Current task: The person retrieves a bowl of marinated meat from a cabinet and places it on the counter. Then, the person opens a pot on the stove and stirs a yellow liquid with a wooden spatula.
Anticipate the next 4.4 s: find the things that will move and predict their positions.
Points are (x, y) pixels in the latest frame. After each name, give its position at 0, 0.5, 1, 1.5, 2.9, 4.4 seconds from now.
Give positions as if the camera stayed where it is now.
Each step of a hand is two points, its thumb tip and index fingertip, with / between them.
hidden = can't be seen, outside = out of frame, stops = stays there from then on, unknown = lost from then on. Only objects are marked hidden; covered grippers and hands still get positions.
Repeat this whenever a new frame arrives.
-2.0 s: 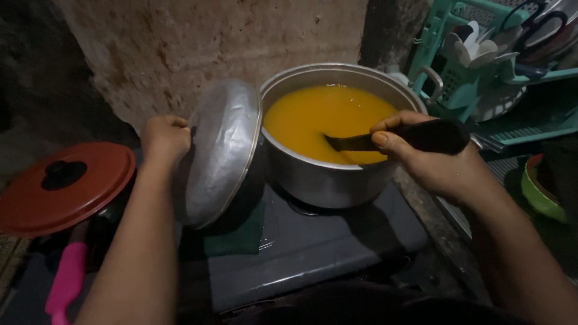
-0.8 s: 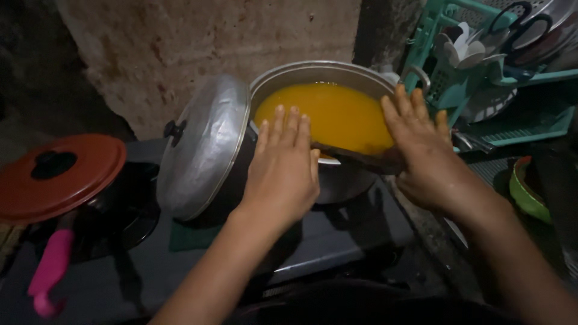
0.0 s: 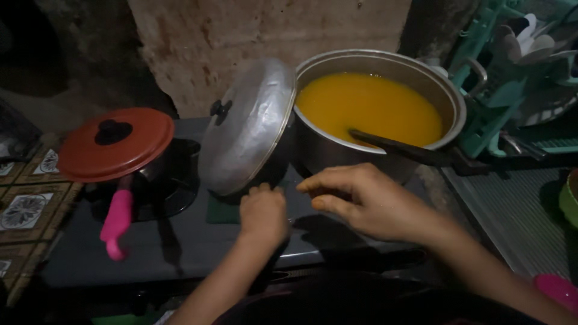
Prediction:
dark green cloth: (226, 209) (224, 209) (225, 215) (265, 227) (221, 245) hidden
left hand: (278, 211)/(277, 198) (268, 227)/(265, 214) (278, 217)/(273, 214) (320, 236)/(312, 233) (182, 239)/(178, 229) (215, 111)/(210, 100)
right hand: (311, 206)/(296, 189) (303, 204)/(288, 189) (312, 209)/(304, 197) (316, 218)/(325, 210) (270, 240)/(274, 225) (291, 205)/(290, 198)

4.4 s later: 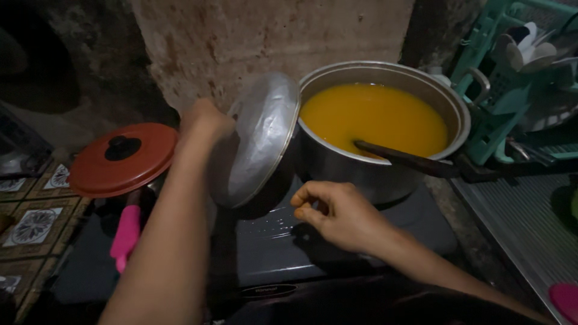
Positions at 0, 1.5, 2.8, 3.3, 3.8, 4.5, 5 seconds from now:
large aluminum pot lid with black knob: (256, 138) (243, 92) (188, 167) stops
dark wooden spatula: (406, 159) (406, 159) (406, 159) (406, 159) (406, 159) (423, 118) (487, 124)
left hand: (226, 124)/(221, 113) (192, 68)/(198, 58) (212, 137)/(210, 132) (238, 130)/(234, 123) (346, 134)/(327, 108) (346, 152)/(325, 128) (343, 146)/(325, 120)
right hand: (299, 216)/(298, 209) (302, 217)/(300, 214) (303, 213)/(302, 205) (314, 192)/(309, 182) (443, 212)/(432, 152) (435, 115)/(433, 101) (501, 109)/(502, 103)

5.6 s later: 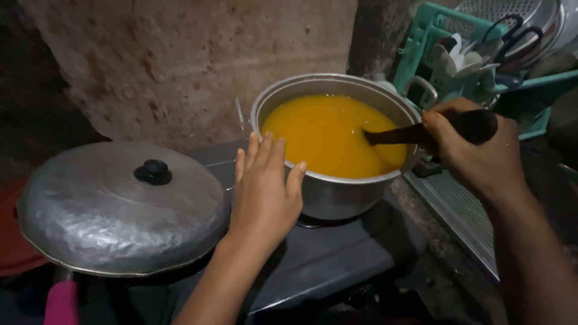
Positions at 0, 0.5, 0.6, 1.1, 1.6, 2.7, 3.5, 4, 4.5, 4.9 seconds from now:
dark wooden spatula: (423, 133) (401, 132) (391, 134) (387, 135) (409, 124) (400, 137) (398, 144) (417, 128) (439, 121) (422, 131)
left hand: (302, 165)/(279, 140) (309, 159)/(285, 132) (313, 157)/(287, 130) (314, 151)/(290, 125) (312, 155)/(288, 128) (318, 159)/(293, 132) (326, 155)/(300, 128) (324, 153)/(300, 125) (322, 154)/(297, 127) (319, 160)/(293, 135)
right hand: (430, 117)/(428, 117) (404, 113)/(401, 126) (393, 117)/(385, 126) (381, 135)/(381, 126) (406, 121)/(407, 111) (388, 130)/(388, 121) (379, 144)/(374, 136) (412, 128)/(407, 123) (427, 114)/(426, 110) (409, 128)/(408, 126)

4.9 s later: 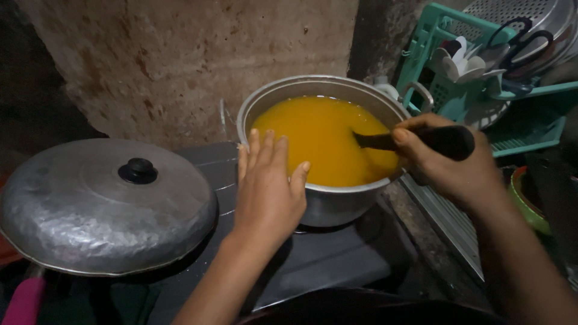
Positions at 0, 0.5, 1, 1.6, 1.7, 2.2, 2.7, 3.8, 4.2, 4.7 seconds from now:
dark wooden spatula: (408, 141) (378, 155) (364, 170) (402, 162) (414, 159) (428, 151) (418, 157) (405, 159) (417, 150) (409, 158)
left hand: (304, 166)/(280, 138) (294, 170)/(272, 143) (285, 170)/(270, 147) (274, 182)/(257, 157) (273, 184)/(256, 159) (264, 194)/(248, 173) (269, 212)/(242, 189) (256, 249)/(250, 239) stops
right hand: (399, 137)/(400, 134) (362, 150)/(361, 145) (348, 176)/(349, 162) (391, 160)/(395, 151) (403, 154)/(400, 146) (413, 153)/(419, 144) (398, 155)/(404, 148) (393, 159)/(394, 147) (405, 153)/(410, 141) (395, 160)/(399, 148)

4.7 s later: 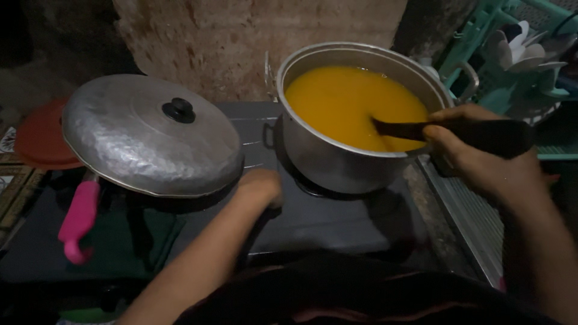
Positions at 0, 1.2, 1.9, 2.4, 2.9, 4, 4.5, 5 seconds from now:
dark wooden spatula: (447, 133) (420, 132) (465, 119) (446, 119) (434, 134) (471, 114) (427, 107) (400, 114)
left hand: (272, 203)/(268, 193) (273, 206)/(267, 193) (271, 209)/(266, 196) (280, 201)/(269, 190) (286, 197)/(269, 175) (282, 194)/(263, 173) stops
right hand: (433, 133)/(438, 122) (404, 132)/(406, 121) (448, 118)/(455, 105) (430, 113)/(433, 110) (415, 128)/(414, 122) (455, 104)/(459, 103) (416, 88)/(416, 99) (384, 107)/(386, 106)

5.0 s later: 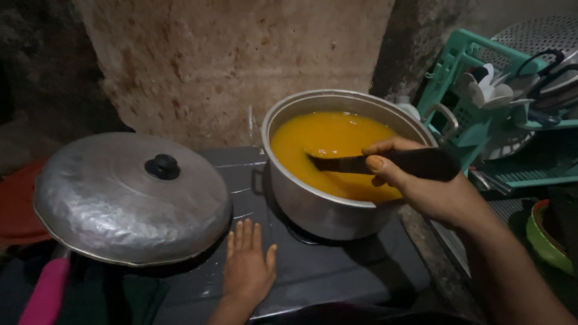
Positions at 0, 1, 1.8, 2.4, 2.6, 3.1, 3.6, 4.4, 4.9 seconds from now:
dark wooden spatula: (384, 164) (409, 149) (445, 166) (419, 180) (411, 183) (404, 190) (422, 177) (456, 169) (449, 171)
right hand: (367, 159)/(369, 156) (402, 149)/(403, 141) (429, 163)/(432, 159) (401, 176)/(404, 172) (390, 179)/(391, 174) (384, 182)/(386, 181) (411, 174)/(408, 169) (434, 168)/(440, 160) (429, 171)/(435, 165)

